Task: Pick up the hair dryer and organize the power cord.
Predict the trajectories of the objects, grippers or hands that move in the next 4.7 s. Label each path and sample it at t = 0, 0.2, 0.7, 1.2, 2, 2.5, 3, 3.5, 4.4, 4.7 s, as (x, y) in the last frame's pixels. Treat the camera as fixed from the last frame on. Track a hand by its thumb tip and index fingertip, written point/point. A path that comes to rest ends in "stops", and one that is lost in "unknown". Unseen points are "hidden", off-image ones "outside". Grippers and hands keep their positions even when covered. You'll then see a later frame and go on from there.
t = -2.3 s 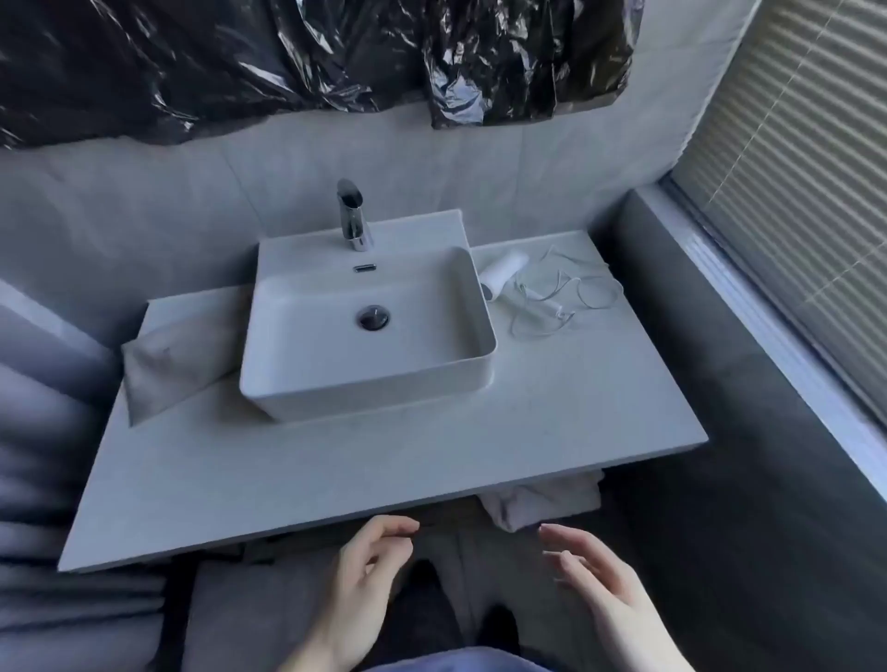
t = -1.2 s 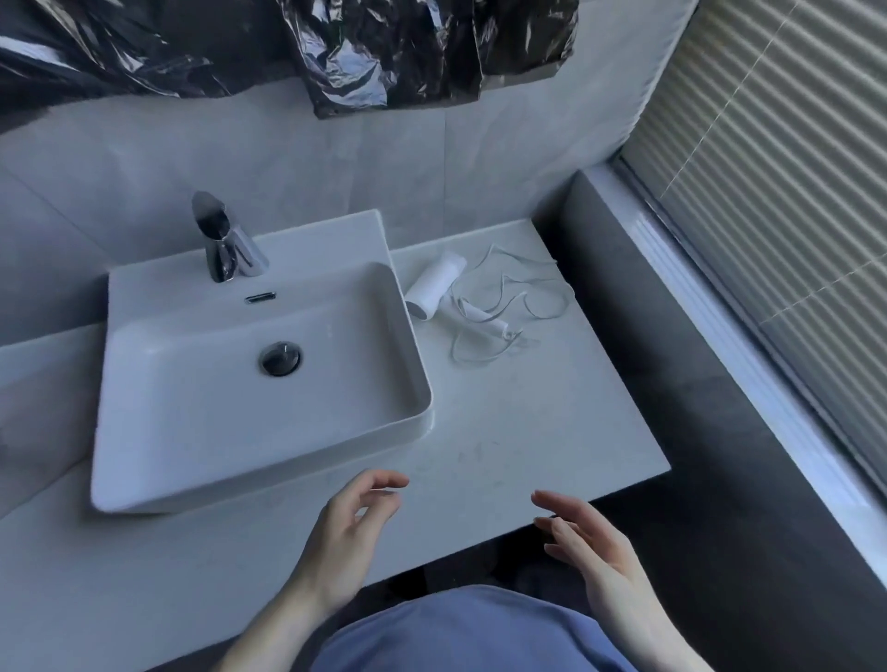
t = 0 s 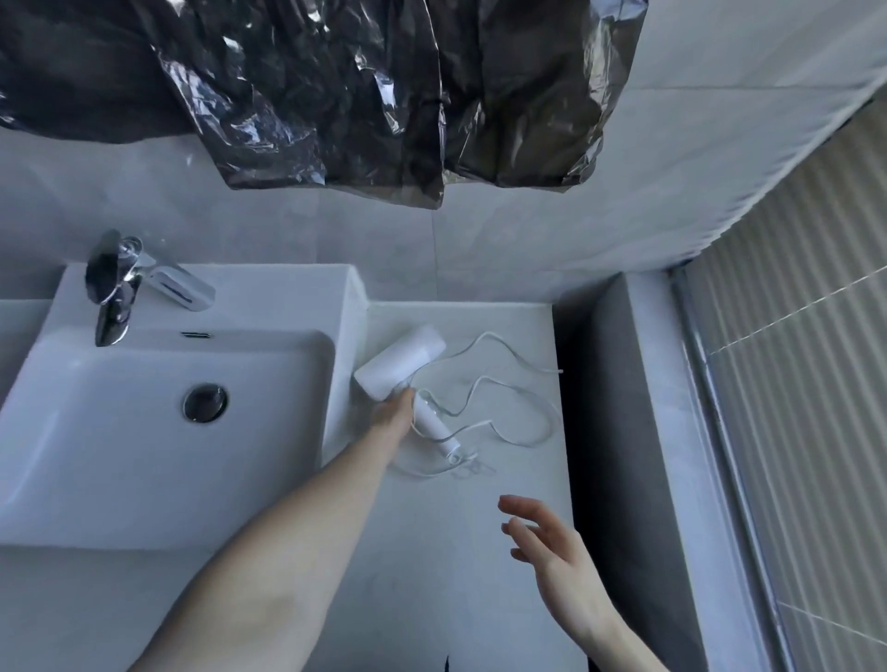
white hair dryer with power cord: (410, 384) (411, 380) (422, 406) (391, 477) (135, 538) outside outside outside outside outside
left hand: (414, 382)/(410, 399) (430, 381)/(425, 397) (449, 410)/(449, 423) (409, 496)/(426, 488) (128, 625)/(133, 564) outside outside outside outside outside
right hand: (512, 524)/(499, 503) (520, 520)/(505, 499) (449, 518)/(469, 448) (463, 631)/(487, 607) outside/(359, 624) outside outside outside unknown

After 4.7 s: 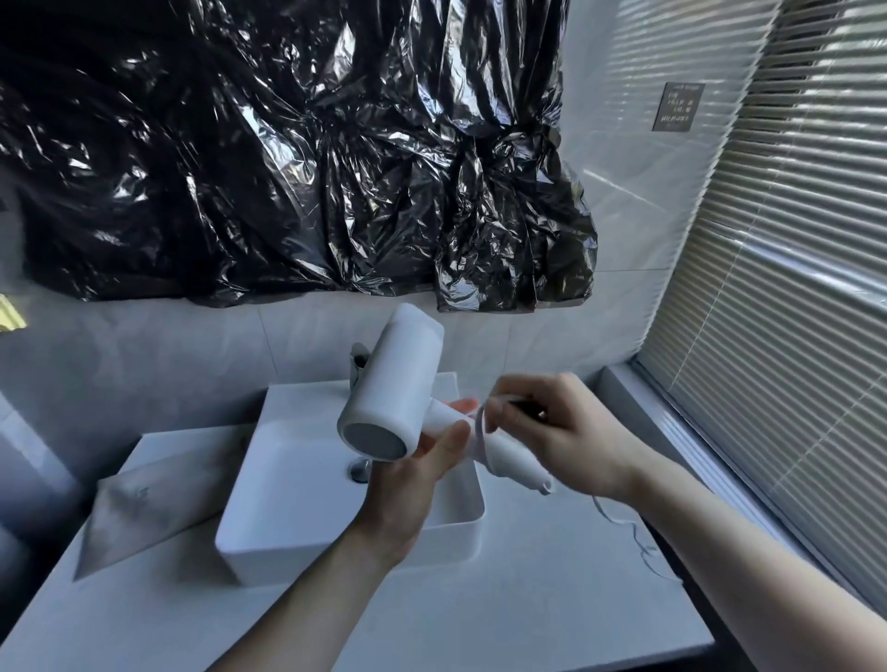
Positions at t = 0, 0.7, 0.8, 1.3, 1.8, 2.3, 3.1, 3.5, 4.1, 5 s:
white hair dryer with power cord: (430, 414) (423, 405) (434, 410) (431, 423) (369, 351) (387, 396) (347, 396) (397, 446) (395, 466) (380, 538)
left hand: (462, 420)/(465, 404) (459, 422)/(465, 408) (466, 460)/(444, 443) (427, 447)/(414, 415) (378, 359)/(369, 359) (387, 406)/(365, 402) (341, 408)/(352, 402) (397, 455)/(384, 454) (389, 486)/(390, 472) (374, 554)/(360, 547)
right hand: (491, 403)/(499, 436) (485, 400)/(503, 438) (496, 397)/(514, 433) (506, 403)/(507, 434) (449, 413)/(440, 449) (495, 427)/(491, 455) (471, 470)/(473, 526) (492, 501)/(497, 555) (494, 506)/(500, 547) (473, 449)/(489, 477)

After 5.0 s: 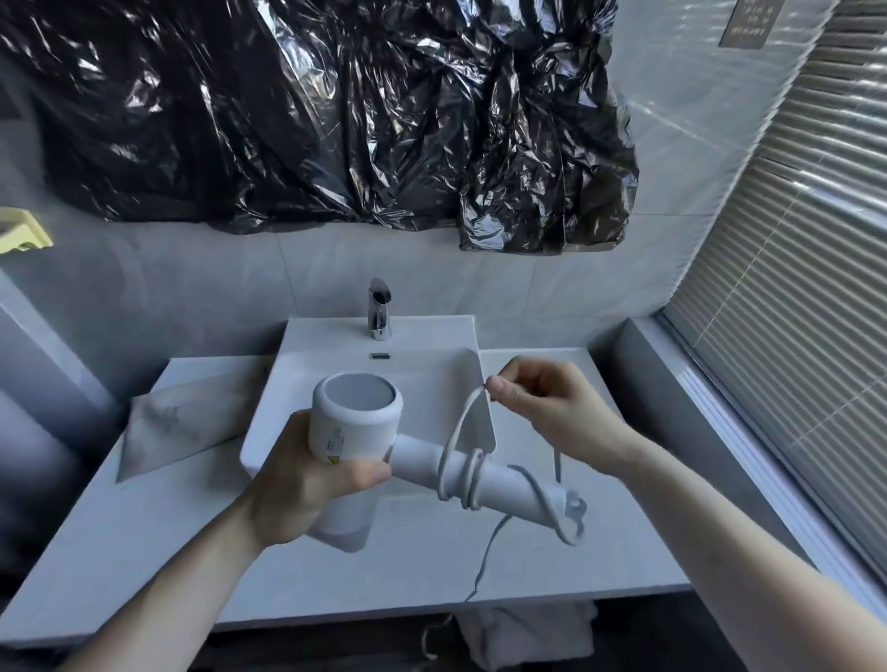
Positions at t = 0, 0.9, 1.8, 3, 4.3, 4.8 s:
white hair dryer with power cord: (396, 454) (406, 450) (365, 388) (369, 390) (377, 414) (363, 398)
left hand: (390, 466)/(377, 459) (400, 461)/(382, 443) (367, 400)/(354, 393) (366, 406)/(366, 396) (366, 432)/(379, 417) (370, 408)/(358, 395)
right hand: (492, 379)/(506, 407) (500, 372)/(510, 415) (456, 447)/(463, 493) (470, 415)/(473, 445) (448, 424)/(454, 435) (455, 460)/(463, 506)

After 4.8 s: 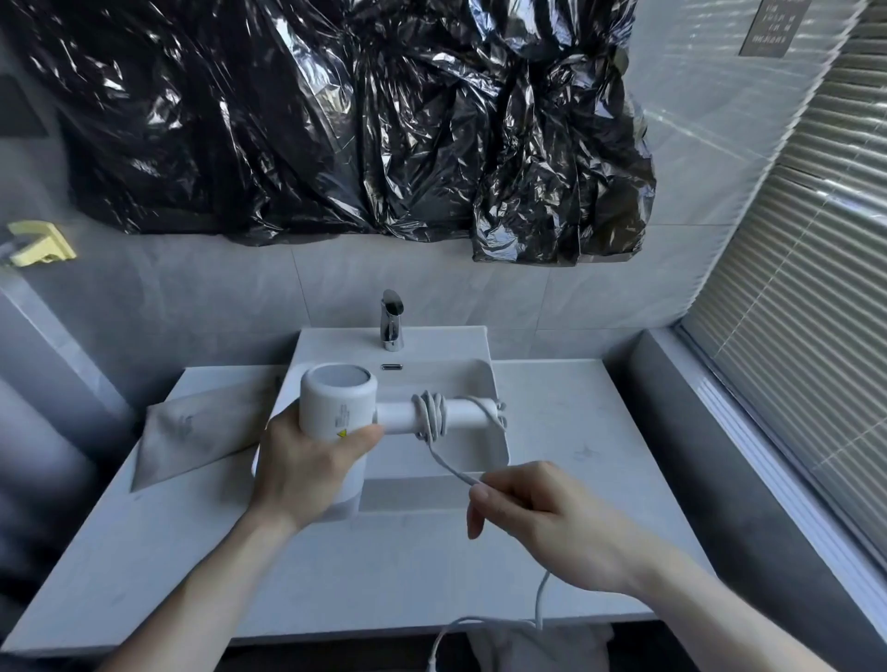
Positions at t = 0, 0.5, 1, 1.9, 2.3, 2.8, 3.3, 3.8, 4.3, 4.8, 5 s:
white hair dryer with power cord: (377, 417) (417, 485) (375, 408) (407, 484) (394, 448) (378, 413) (408, 481) (409, 502) (363, 424) (408, 485) (419, 496)
left hand: (384, 426)/(372, 413) (414, 498)/(395, 488) (366, 426)/(382, 414) (403, 495)/(387, 482) (387, 470)/(400, 451) (381, 424)/(371, 422) (402, 493)/(379, 479) (402, 512)/(384, 507) (365, 437)/(360, 436) (402, 495)/(369, 491) (412, 505)/(378, 500)
right hand: (471, 483)/(479, 530) (501, 404)/(527, 429) (473, 434)/(475, 479) (489, 416)/(510, 453) (469, 460)/(483, 459) (443, 499)/(430, 534) (490, 419)/(507, 455) (485, 429)/(497, 451) (468, 496)/(460, 539) (460, 468)/(472, 457) (455, 438)/(458, 409)

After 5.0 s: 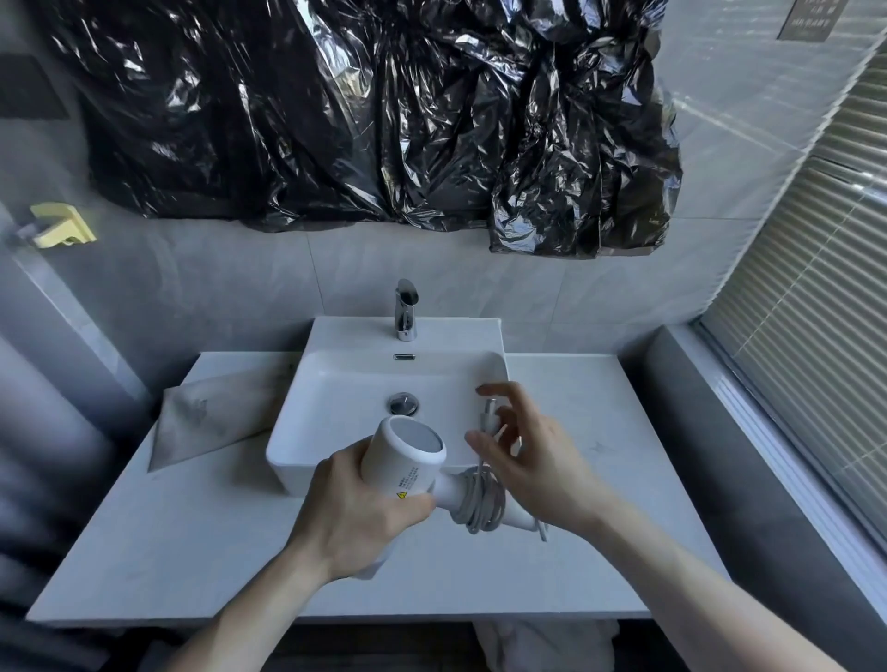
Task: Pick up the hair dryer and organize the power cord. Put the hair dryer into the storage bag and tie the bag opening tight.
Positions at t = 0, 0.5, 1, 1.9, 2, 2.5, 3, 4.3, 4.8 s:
white hair dryer with power cord: (435, 488) (435, 505) (401, 538) (312, 437) (304, 441) (283, 472) (293, 520) outside outside
beige cloth drawstring bag: (222, 413) (222, 413) (222, 413) (222, 413) (222, 413) (198, 448) (160, 489) outside outside
left hand: (428, 496)/(394, 490) (430, 511)/(417, 500) (400, 524)/(374, 504) (217, 468)/(213, 463) (220, 466)/(221, 456) (171, 506)/(180, 506) (213, 543)/(209, 524) outside outside
right hand: (473, 431)/(476, 402) (455, 509)/(424, 477) (432, 582)/(412, 539) (304, 478)/(306, 447) (293, 484)/(294, 454) (263, 519)/(273, 484) (265, 564)/(280, 536) outside outside

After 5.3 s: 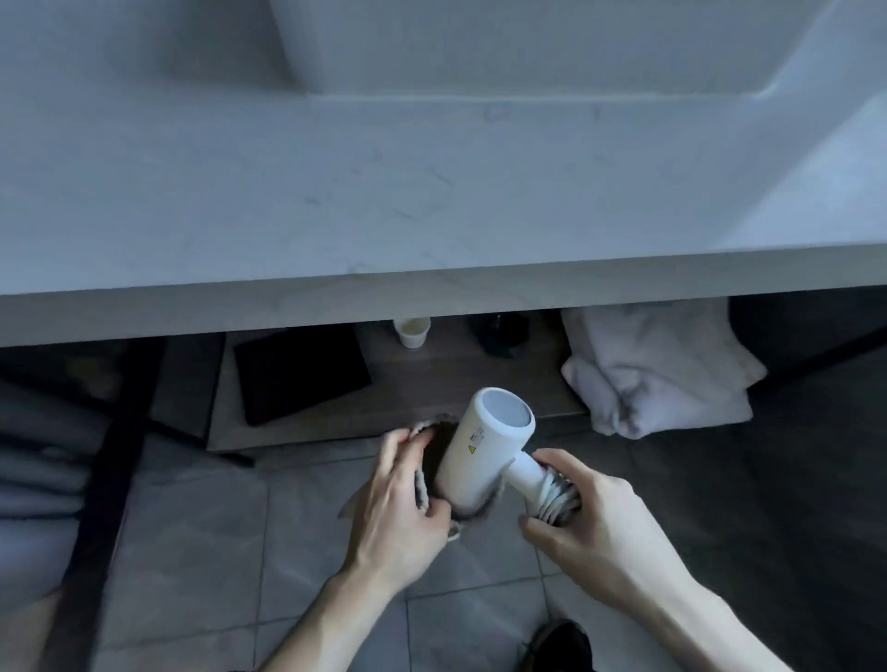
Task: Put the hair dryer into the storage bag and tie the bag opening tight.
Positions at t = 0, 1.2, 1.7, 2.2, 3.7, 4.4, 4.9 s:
white hair dryer with power cord: (513, 467) (445, 594) outside outside outside hidden hidden
beige cloth drawstring bag: (435, 475) (395, 632) outside outside outside outside outside
left hand: (432, 509)/(439, 435) (386, 622)/(436, 517) outside/(451, 636) outside/(464, 620) outside outside outside/(358, 650)
right hand: (531, 528)/(529, 473) (450, 626)/(458, 607) outside outside outside outside outside

